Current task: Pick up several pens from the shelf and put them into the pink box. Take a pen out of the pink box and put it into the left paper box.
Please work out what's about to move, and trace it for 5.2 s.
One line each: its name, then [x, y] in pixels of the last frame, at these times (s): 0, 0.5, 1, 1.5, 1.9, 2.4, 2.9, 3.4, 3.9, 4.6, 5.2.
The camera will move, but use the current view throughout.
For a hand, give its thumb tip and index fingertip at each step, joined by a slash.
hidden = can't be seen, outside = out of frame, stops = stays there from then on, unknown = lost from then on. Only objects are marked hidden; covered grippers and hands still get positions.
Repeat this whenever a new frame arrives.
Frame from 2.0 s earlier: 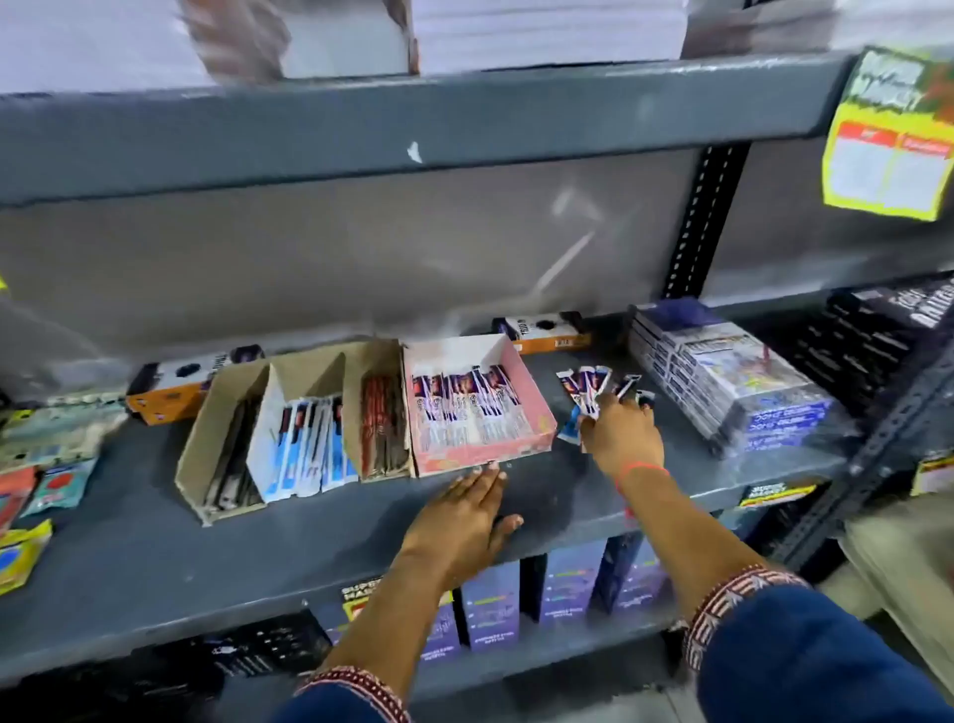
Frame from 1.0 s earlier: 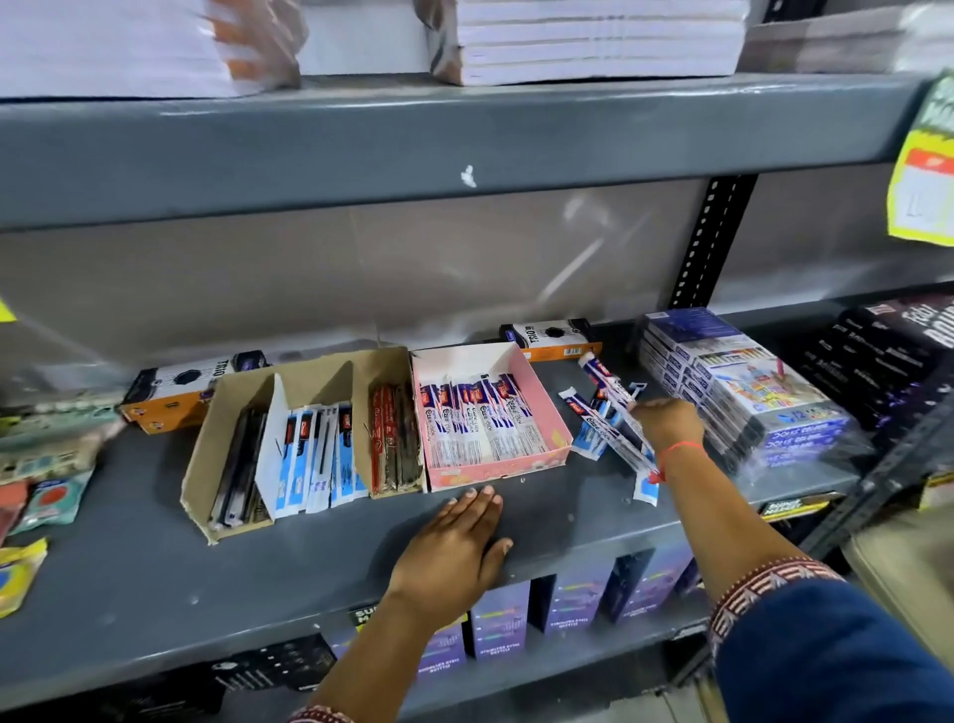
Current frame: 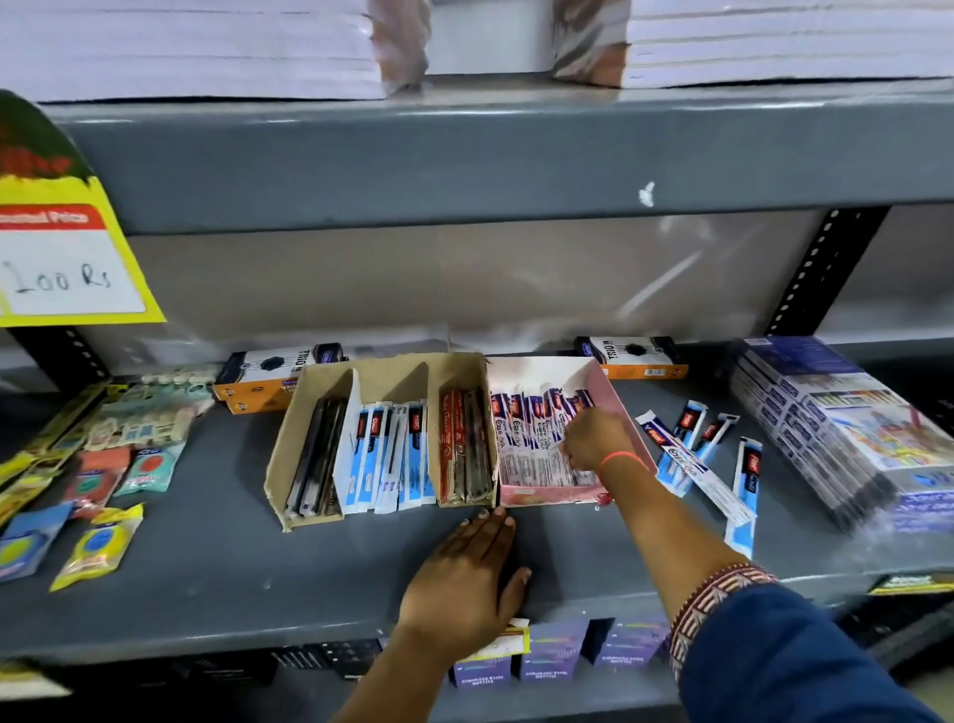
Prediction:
white and purple packaged pen: [695, 467] [684, 455] [696, 436] [608, 400] [556, 425] [584, 417] hidden hidden hidden hidden hidden
blue packaged pen: [744, 493] [744, 493] [744, 493] [744, 493] [744, 493] [744, 493] [774, 507] [786, 504] [761, 459] [531, 546] [273, 505]
left hand: [527, 579]/[511, 558] [530, 553]/[506, 533] [525, 551]/[502, 553] [527, 545]/[506, 542] [525, 557]/[513, 553] [516, 547]/[509, 549] [517, 548]/[503, 550] [517, 547]/[503, 552] [514, 545]/[502, 560] [452, 569]/[444, 578] [304, 593]/[304, 578]
right hand: [570, 431]/[568, 435] [707, 463]/[718, 455] [684, 445]/[695, 438] [596, 421]/[604, 410] [557, 440]/[554, 429] [598, 426]/[577, 428] [753, 500]/[781, 487] [724, 498]/[735, 498] [595, 452]/[609, 440] [481, 474]/[496, 476] [385, 468]/[378, 447]

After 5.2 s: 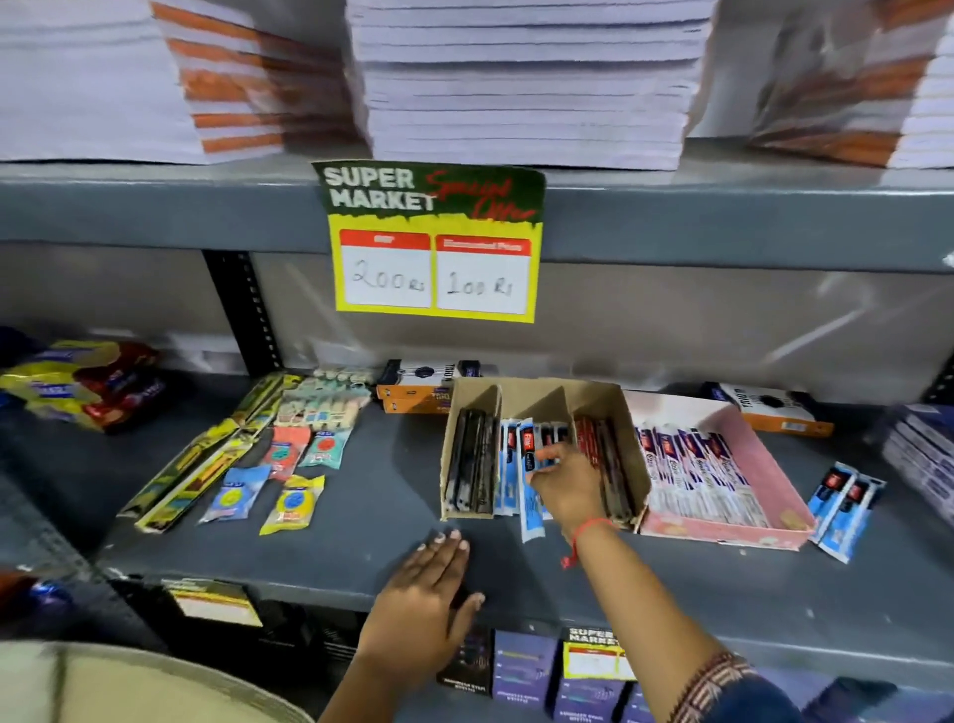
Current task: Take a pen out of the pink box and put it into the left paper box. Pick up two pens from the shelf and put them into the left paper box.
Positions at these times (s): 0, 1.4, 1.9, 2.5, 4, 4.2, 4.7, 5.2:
blue packaged pen: [851, 516] [851, 516] [858, 510] [891, 466] [547, 467] [551, 457] [550, 457] hidden
left hand: [474, 576]/[456, 567] [533, 592]/[503, 581] [727, 612]/[680, 615] [733, 619]/[681, 601] [483, 573]/[459, 564] [483, 571]/[462, 559] [483, 570]/[465, 553] [485, 584]/[458, 574]
right hand: [538, 478]/[529, 458] [722, 422]/[712, 428] [844, 526]/[873, 521] [858, 494]/[895, 495] [559, 484]/[544, 480] [563, 487]/[549, 483] [560, 489]/[550, 483] [638, 475]/[627, 451]

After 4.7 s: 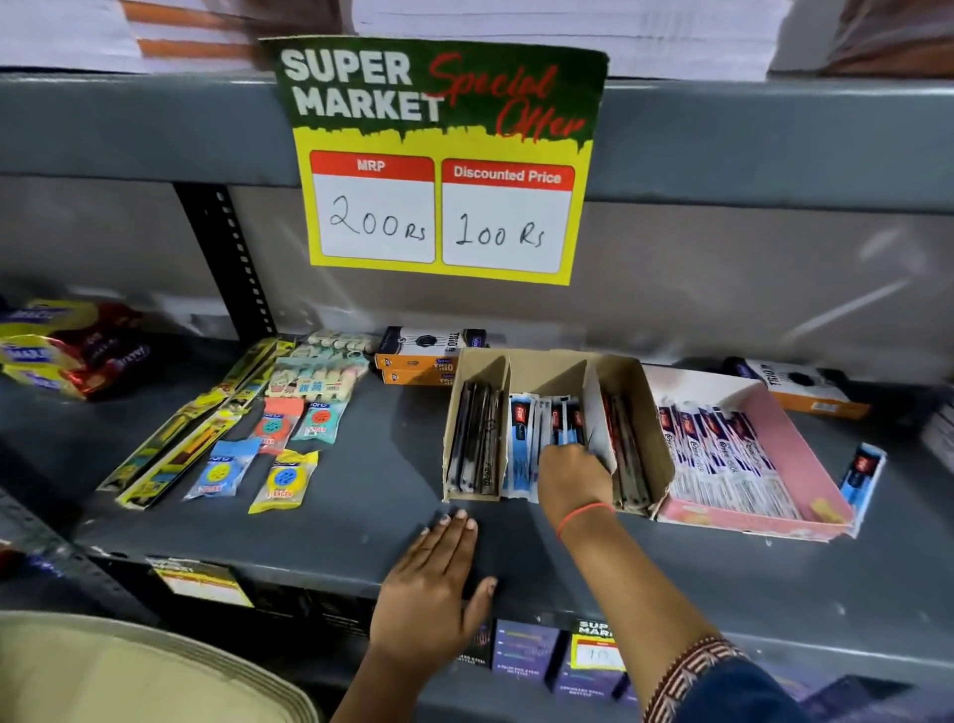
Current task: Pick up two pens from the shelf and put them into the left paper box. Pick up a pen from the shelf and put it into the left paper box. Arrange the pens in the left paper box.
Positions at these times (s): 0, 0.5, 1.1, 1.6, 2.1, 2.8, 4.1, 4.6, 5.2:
blue packaged pen: [859, 487] [859, 487] [859, 487] [874, 488] [900, 468] [905, 401] [519, 441] [537, 446] [551, 444]
left hand: [486, 558]/[467, 537] [488, 571]/[458, 557] [718, 640]/[660, 525] [702, 600]/[655, 583] [738, 635]/[689, 528] [705, 606]/[681, 527] [516, 560]/[499, 545] stops
right hand: [570, 471]/[559, 463] [659, 461]/[649, 435] [882, 524]/[895, 526] [865, 507]/[880, 500] [888, 500]/[897, 510] [859, 465]/[894, 463] [522, 459]/[516, 460] [546, 486]/[543, 472] [543, 505]/[552, 484]

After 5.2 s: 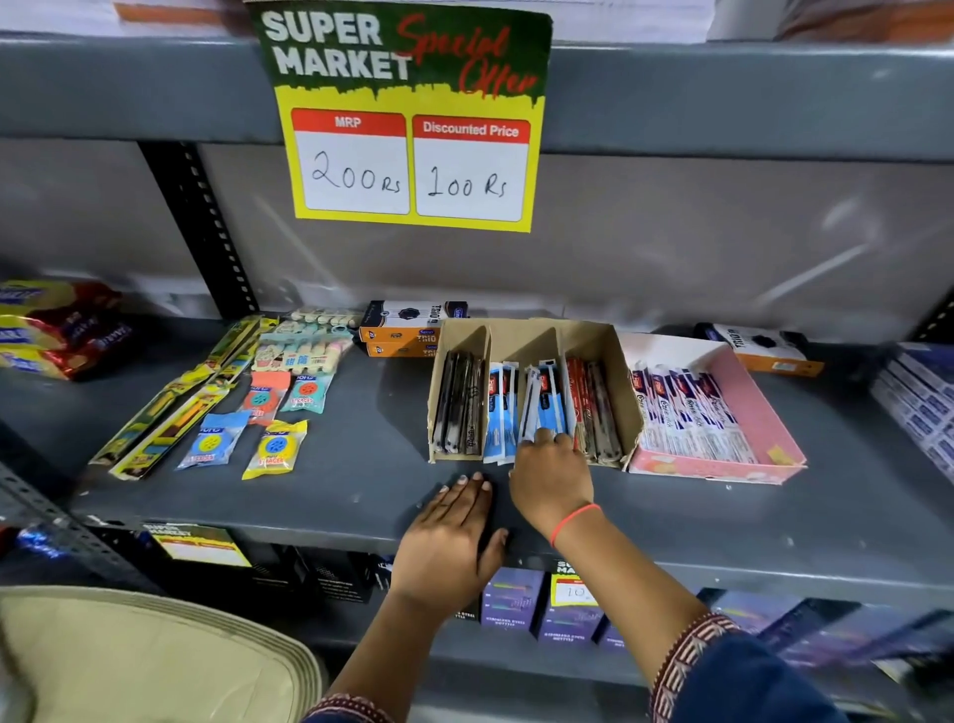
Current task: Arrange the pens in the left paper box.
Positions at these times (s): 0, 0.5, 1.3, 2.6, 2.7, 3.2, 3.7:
left hand: [498, 509]/[480, 498] [500, 515]/[481, 498] [498, 508]/[483, 502] [497, 527]/[482, 499] [498, 513]/[481, 498] [492, 535]/[475, 506] [557, 513]/[525, 513]
right hand: [524, 462]/[532, 443] [540, 447]/[533, 458] [519, 452]/[512, 411] [544, 459]/[544, 432] [547, 452]/[543, 422] [637, 426]/[626, 398] [675, 441]/[678, 438]

